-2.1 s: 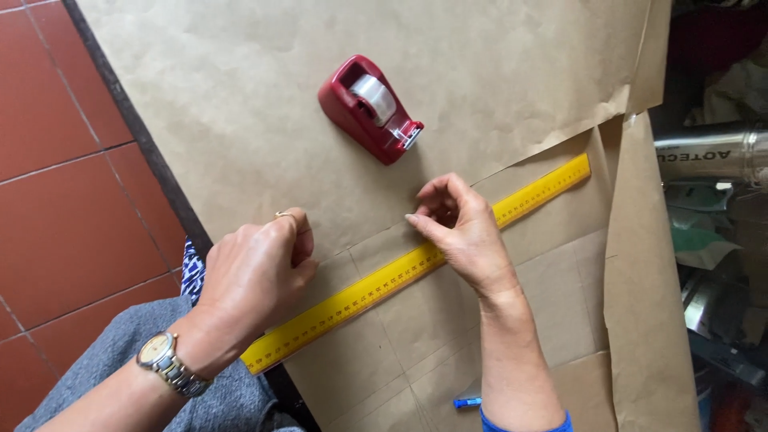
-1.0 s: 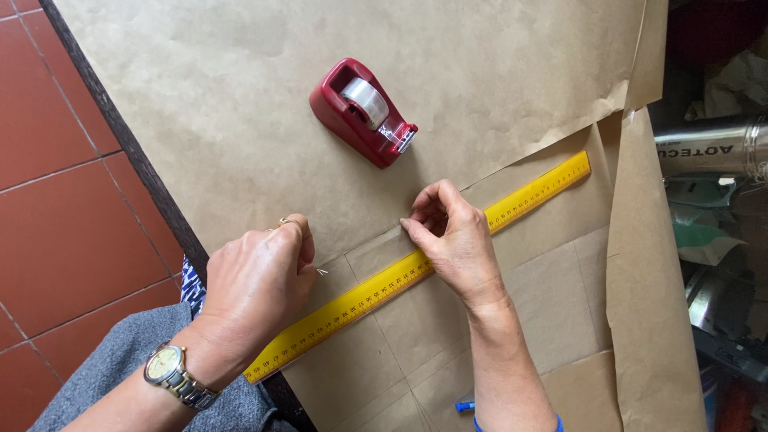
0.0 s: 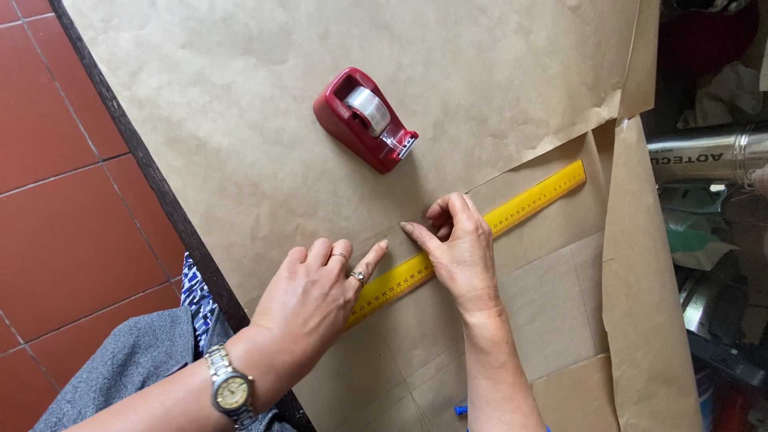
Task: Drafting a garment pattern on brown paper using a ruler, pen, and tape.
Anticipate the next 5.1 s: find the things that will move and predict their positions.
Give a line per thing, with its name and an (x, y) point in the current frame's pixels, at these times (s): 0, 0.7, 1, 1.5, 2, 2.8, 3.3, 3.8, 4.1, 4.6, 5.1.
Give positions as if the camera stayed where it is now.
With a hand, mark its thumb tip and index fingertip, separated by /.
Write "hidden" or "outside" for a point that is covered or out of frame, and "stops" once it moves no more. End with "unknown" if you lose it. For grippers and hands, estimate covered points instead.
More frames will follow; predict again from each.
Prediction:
red tape dispenser: (365, 120) (365, 120) (365, 120) (365, 120) (365, 120) (362, 137) (377, 145) (355, 119) stops
clear tape strip: hidden hidden hidden hidden hidden (397, 146) (433, 184) (443, 197) (440, 199) (464, 205) (427, 263)
left hand: (345, 288)/(384, 242) (281, 318)/(309, 267) (364, 284)/(377, 221) (361, 279)/(383, 222) (359, 285)/(382, 229) (341, 160)/(372, 112) (387, 170)/(413, 118) (440, 147)/(437, 149) (444, 152)/(435, 153) (422, 185)/(432, 181) (385, 273)/(378, 279)
right hand: (403, 224)/(431, 223) (421, 214)/(432, 215) (375, 268)/(380, 210) (465, 204)/(483, 170) (475, 179)/(479, 167) (398, 155)/(408, 160) (453, 212)/(457, 217) (452, 210)/(455, 206) (447, 205)/(448, 199) (489, 215)/(492, 198) (466, 257)/(471, 252)

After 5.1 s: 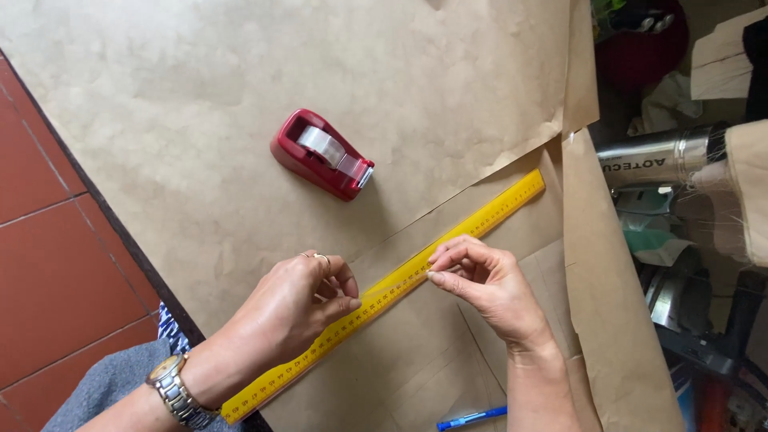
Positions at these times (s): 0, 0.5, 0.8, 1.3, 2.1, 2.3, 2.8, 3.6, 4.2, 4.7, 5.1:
clear tape strip: (395, 288) (417, 245) (428, 228) (428, 223) (417, 218) (413, 219) (411, 220) (418, 221) (416, 226) (425, 217) (417, 221)
left hand: (354, 301)/(348, 308) (372, 261)/(370, 247) (389, 248)/(387, 244) (384, 249)/(385, 239) (379, 243)/(380, 224) (374, 241)/(374, 228) (371, 241)/(372, 232) (369, 238)/(372, 237) (367, 242)/(372, 240) (386, 256)/(419, 225) (395, 265)/(416, 225)
right hand: (432, 278)/(436, 274) (454, 236)/(457, 211) (467, 213)/(471, 202) (468, 209)/(472, 191) (456, 202)/(458, 163) (452, 203)/(455, 164) (447, 204)/(450, 172) (450, 200)/(458, 185) (445, 203)/(455, 191) (441, 204)/(461, 196) (433, 238)/(431, 207)

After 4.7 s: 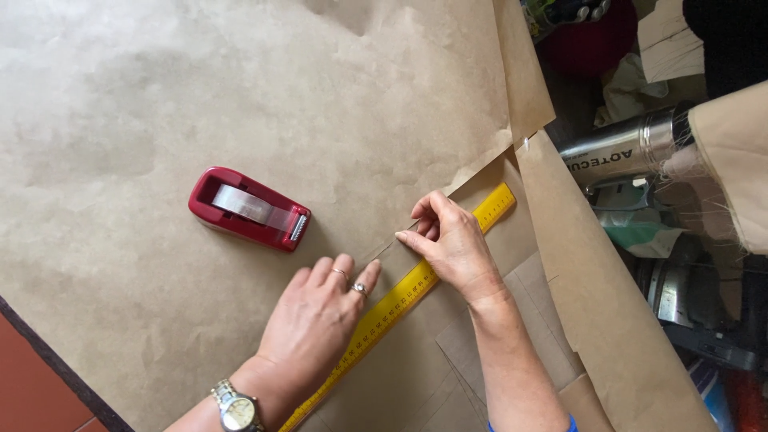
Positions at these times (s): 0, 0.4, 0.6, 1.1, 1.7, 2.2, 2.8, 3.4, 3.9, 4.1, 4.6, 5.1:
yellow ruler: (388, 312) (388, 312) (388, 312) (388, 312) (388, 312) (371, 294) (371, 273) (368, 264) (363, 266) (359, 265) (362, 269) (318, 292)
clear tape strip: (382, 251) (375, 257) (372, 260) (363, 268) stops
left hand: (344, 301)/(375, 261) (359, 306)/(376, 260) (349, 318)/(367, 271) (233, 368)/(291, 330) (93, 340)/(122, 297) outside/(256, 415) outside/(275, 384) outside/(270, 392) outside/(272, 389) outside/(277, 387) (268, 419)/(256, 417) outside
right hand: (396, 235)/(415, 224) (382, 280)/(376, 245) (380, 285)/(371, 249) (484, 236)/(454, 212) (459, 291)/(446, 277) outside outside/(492, 424) (510, 430)/(502, 411) outside outside outside outside

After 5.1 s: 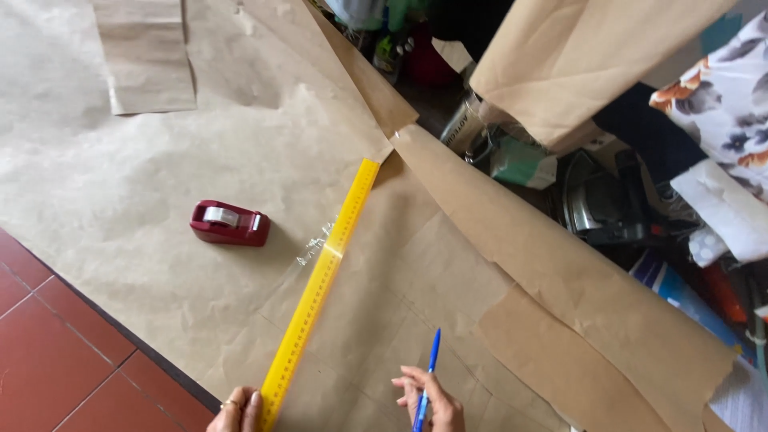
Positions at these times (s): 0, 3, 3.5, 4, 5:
yellow ruler: (314, 295) (395, 346) (446, 341) (401, 380) (281, 431)
blue pen: (427, 379) outside outside outside outside
left hand: (255, 392)/(263, 401) (294, 30)/(294, 34) unknown
right hand: (406, 383)/(402, 371) (322, 429)/outside (369, 429)/outside outside outside

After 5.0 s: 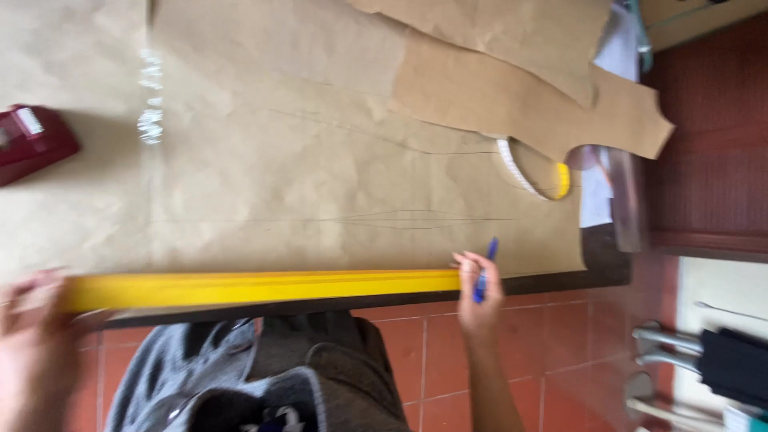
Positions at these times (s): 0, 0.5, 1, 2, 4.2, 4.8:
yellow ruler: (264, 287) (441, 275) (436, 272) (450, 270) (92, 301) (39, 301)
blue pen: (486, 270) (589, 281) (583, 271) (588, 274) (351, 309) outside
left hand: (103, 316)/(87, 285) (291, 278)/(297, 278) (318, 285)/(300, 276) (313, 286)/(309, 282) unknown
right hand: (469, 267)/(470, 257) (576, 262)/(583, 261) (568, 253)/(573, 252) (572, 253)/(578, 254) (333, 312)/(332, 303) outside

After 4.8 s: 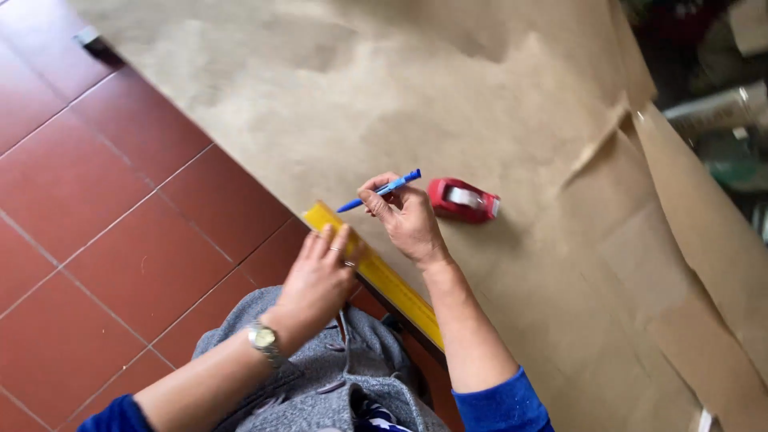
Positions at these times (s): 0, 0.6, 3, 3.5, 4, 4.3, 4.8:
red tape dispenser: (463, 200) (463, 200) (463, 200) (463, 200) (473, 203) (479, 73) (524, 42)
yellow ruler: (386, 282) (386, 281) hidden (439, 340) stops
blue pen: (379, 191) (318, 168) hidden (655, 318) (573, 288) (535, 275) (532, 268)
left hand: (343, 287)/(359, 260) (353, 278)/(362, 244) unknown
right hand: (361, 193)/(363, 196) (300, 176)/(307, 178) outside (636, 318)/(618, 315) unknown

